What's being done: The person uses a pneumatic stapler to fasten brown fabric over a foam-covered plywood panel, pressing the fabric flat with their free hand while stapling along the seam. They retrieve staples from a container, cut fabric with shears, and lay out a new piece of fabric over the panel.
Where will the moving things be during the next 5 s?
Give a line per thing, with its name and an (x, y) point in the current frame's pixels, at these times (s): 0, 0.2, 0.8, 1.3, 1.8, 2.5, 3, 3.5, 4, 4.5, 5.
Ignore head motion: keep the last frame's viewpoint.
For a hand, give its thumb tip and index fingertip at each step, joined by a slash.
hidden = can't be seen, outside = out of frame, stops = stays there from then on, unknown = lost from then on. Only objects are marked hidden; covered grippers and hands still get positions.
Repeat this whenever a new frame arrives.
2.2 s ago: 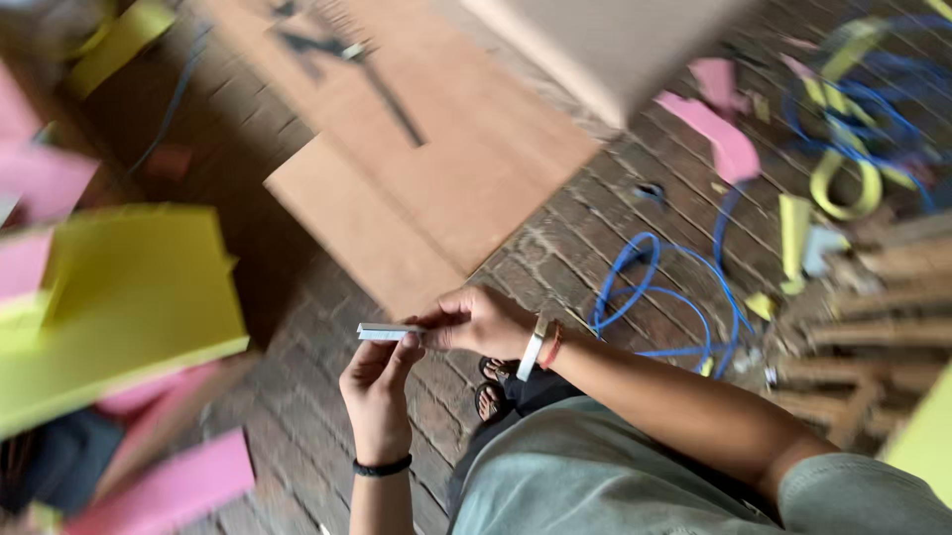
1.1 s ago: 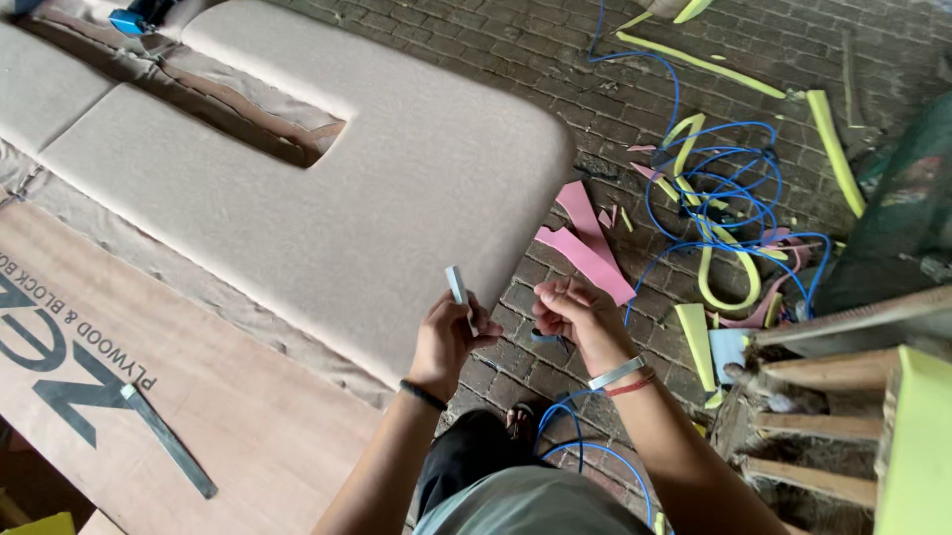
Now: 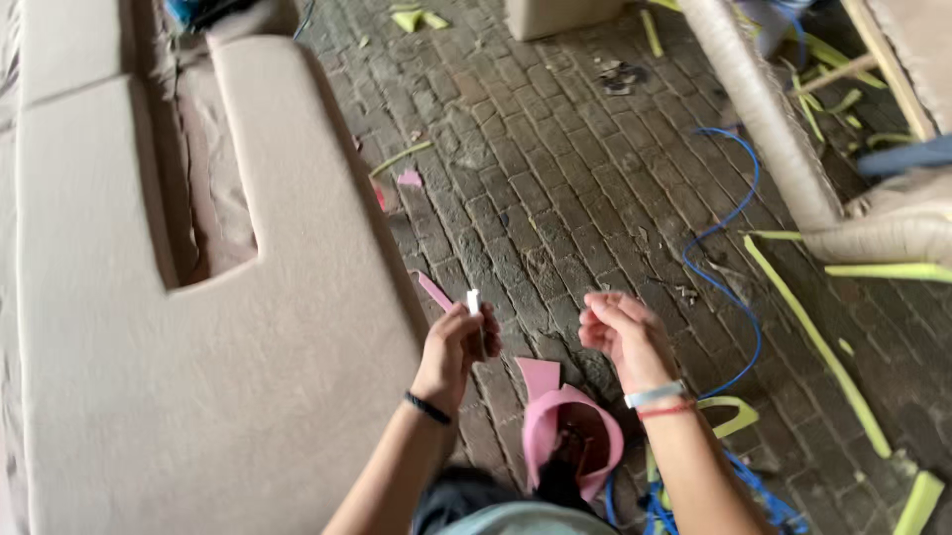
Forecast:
silver strip of staples: (474, 306) (472, 278) (401, 74) (334, 9) outside (216, 38) outside hidden hidden hidden hidden
blue pneumatic stapler: (201, 10) (201, 10) (201, 10) (201, 10) (201, 10) (192, 40) outside outside outside outside outside
left hand: (475, 312)/(487, 310) (460, 257)/(482, 265) (401, 75)/(408, 65) (323, 2)/(339, 2) outside (204, 40)/(201, 46) outside outside outside outside outside
right hand: (597, 295)/(589, 294) (584, 237)/(574, 238) (499, 22)/(490, 29) outside outside (206, 33)/(189, 24) outside outside outside outside outside

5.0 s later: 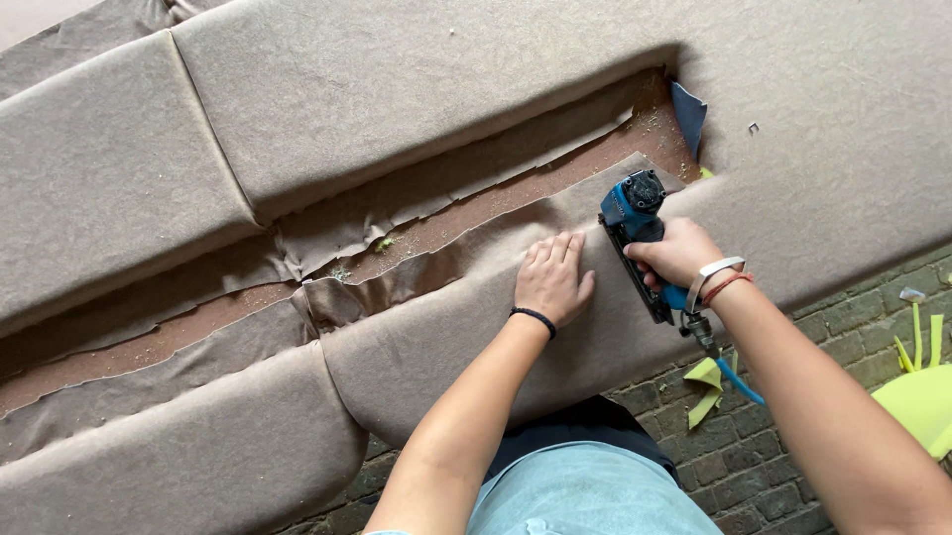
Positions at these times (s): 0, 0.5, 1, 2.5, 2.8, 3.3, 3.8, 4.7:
blue pneumatic stapler: (640, 238) (633, 231) (592, 243) (489, 277) (477, 280) (669, 213) (617, 181) (365, 272)
blue air hose: (742, 385) (748, 381) (712, 384) (635, 390) (626, 385) (715, 377) (710, 332) (566, 334)
left hand: (592, 275)/(576, 234) (580, 269)/(574, 229) (533, 310)/(524, 260) (476, 304)/(427, 252) (472, 307)/(420, 253) (460, 303)/(432, 265) (448, 288)/(422, 260) (370, 299)/(326, 280)
right hand: (629, 251)/(644, 266) (621, 242)/(630, 252) (592, 259)/(604, 272) (489, 289)/(502, 293) (479, 293)/(497, 304) (651, 218)/(661, 232) (600, 188)/(612, 199) (375, 283)/(396, 289)

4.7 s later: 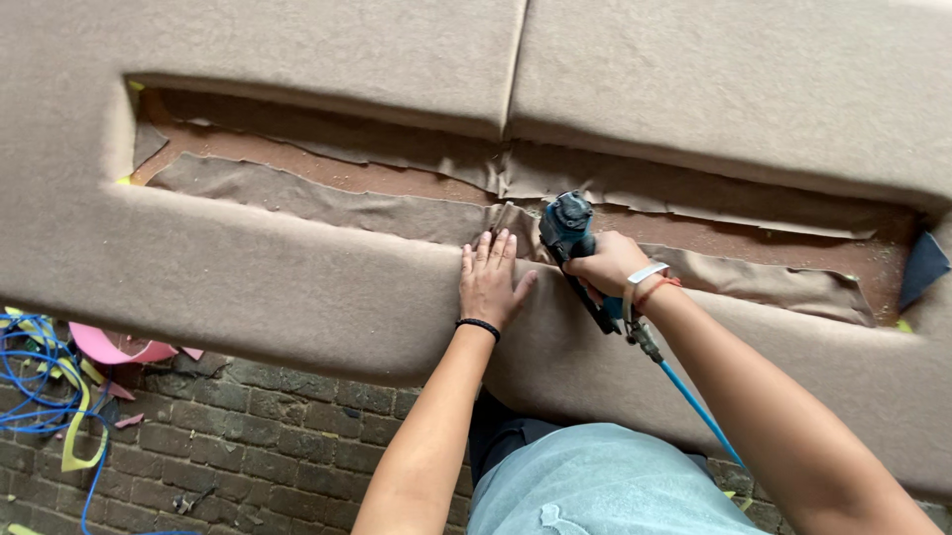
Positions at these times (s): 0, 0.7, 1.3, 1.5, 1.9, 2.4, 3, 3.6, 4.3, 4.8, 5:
blue pneumatic stapler: (576, 253) (535, 221) (542, 222) (533, 229) (769, 301) outside (905, 309) (896, 234) (528, 347) (327, 461) (255, 424)
blue air hose: (701, 413) (650, 399) (655, 397) (656, 400) (768, 484) outside outside outside (657, 467) (485, 508) (421, 485)
left hand: (532, 272)/(506, 234) (513, 264)/(490, 227) (513, 265)/(501, 238) (508, 266)/(500, 244) (492, 274)/(496, 257) (807, 334)/(857, 324) (805, 285)/(838, 262) (681, 333)/(690, 313) (497, 452)/(489, 435) outside outside
right hand: (569, 266)/(584, 282) (524, 234)/(532, 228) (530, 241)/(543, 257) (527, 246)/(539, 260) (743, 305)/(756, 303) outside (893, 320)/(898, 338) (874, 239)/(885, 263) (514, 360)/(512, 351) (314, 477)/(310, 470) (246, 437)/(238, 431)

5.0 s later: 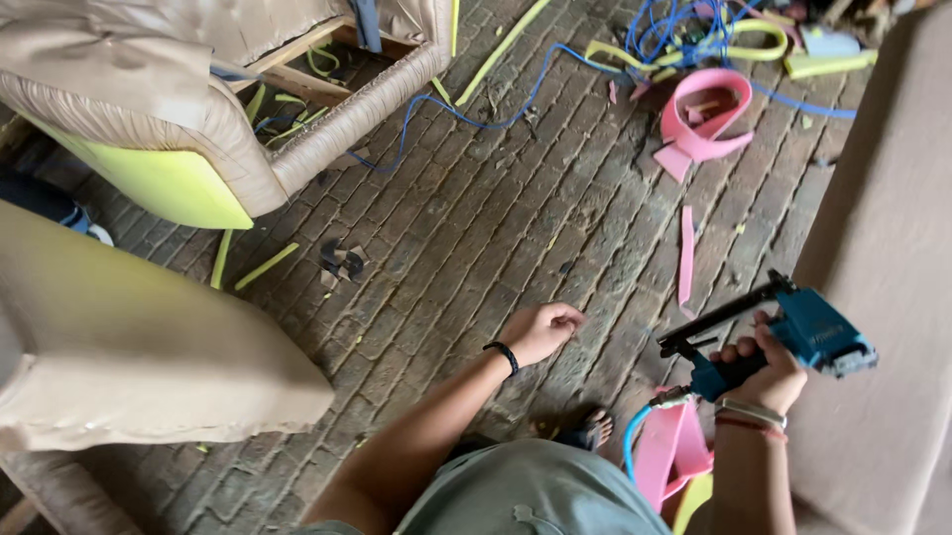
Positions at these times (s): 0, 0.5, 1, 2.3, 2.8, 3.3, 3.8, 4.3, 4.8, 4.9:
blue pneumatic stapler: (773, 339) (796, 221) (875, 297) outside outside outside outside outside hidden hidden
blue air hose: (629, 443) (640, 281) (675, 281) (520, 466) outside outside outside outside hidden hidden
left hand: (575, 324)/(581, 320) (661, 294)/(658, 298) (685, 288)/(690, 302) (517, 440)/(520, 435) outside outside outside outside unknown
right hand: (765, 328)/(763, 318) (820, 213)/(805, 209) (902, 306)/(902, 296) outside outside outside outside outside unknown

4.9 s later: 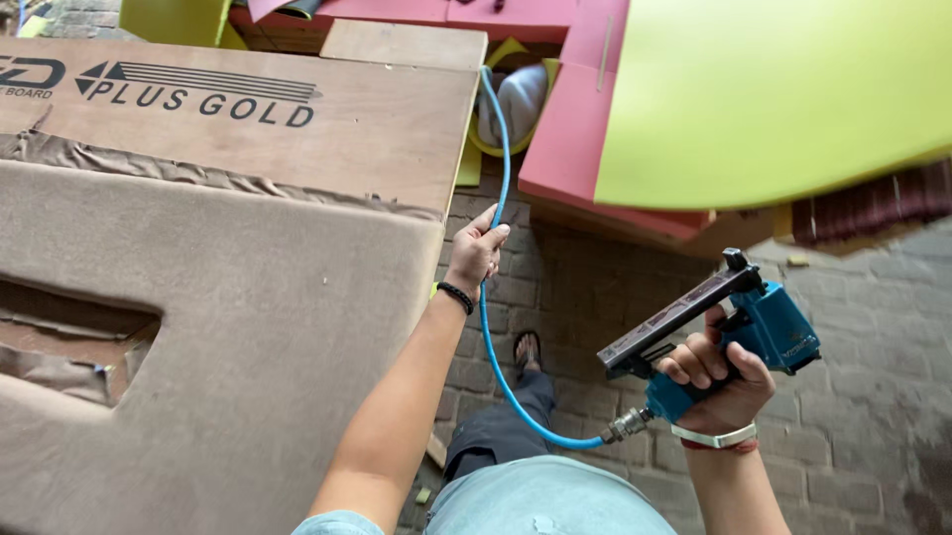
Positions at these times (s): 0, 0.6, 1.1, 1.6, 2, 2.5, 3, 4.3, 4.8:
blue pneumatic stapler: (720, 342) (583, 3) outside outside outside outside outside outside outside
blue air hose: (488, 267) (374, 92) (255, 115) (302, 146) (281, 118) (259, 110) outside (208, 28) (111, 24)
left hand: (505, 233)/(507, 209) (386, 68)/(373, 55) (289, 89)/(268, 95) (326, 106)/(306, 119) (325, 54)/(317, 71) (333, 45)/(327, 66) (300, 56)/(299, 60) (66, 89)/(72, 90) outside
right hand: (738, 349)/(715, 318) (607, 34)/(583, 27) outside outside outside outside outside outside outside

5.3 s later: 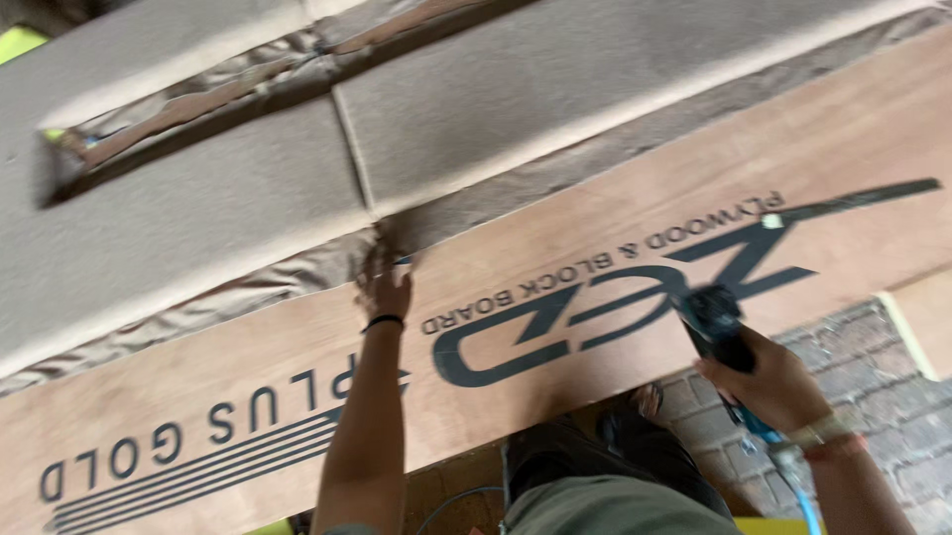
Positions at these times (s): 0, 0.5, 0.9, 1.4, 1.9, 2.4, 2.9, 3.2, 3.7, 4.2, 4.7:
blue pneumatic stapler: (720, 345) (951, 270) outside outside stops
blue air hose: (806, 513) outside outside outside stops
left hand: (411, 269)/(386, 233) (605, 289)/(591, 268) (791, 259)/(788, 243) (874, 225)/(878, 210) outside outside outside outside outside outside outside
right hand: (698, 362)/(721, 363) (919, 295)/(853, 284) (915, 266)/(882, 278) outside outside outside outside outside outside outside outside

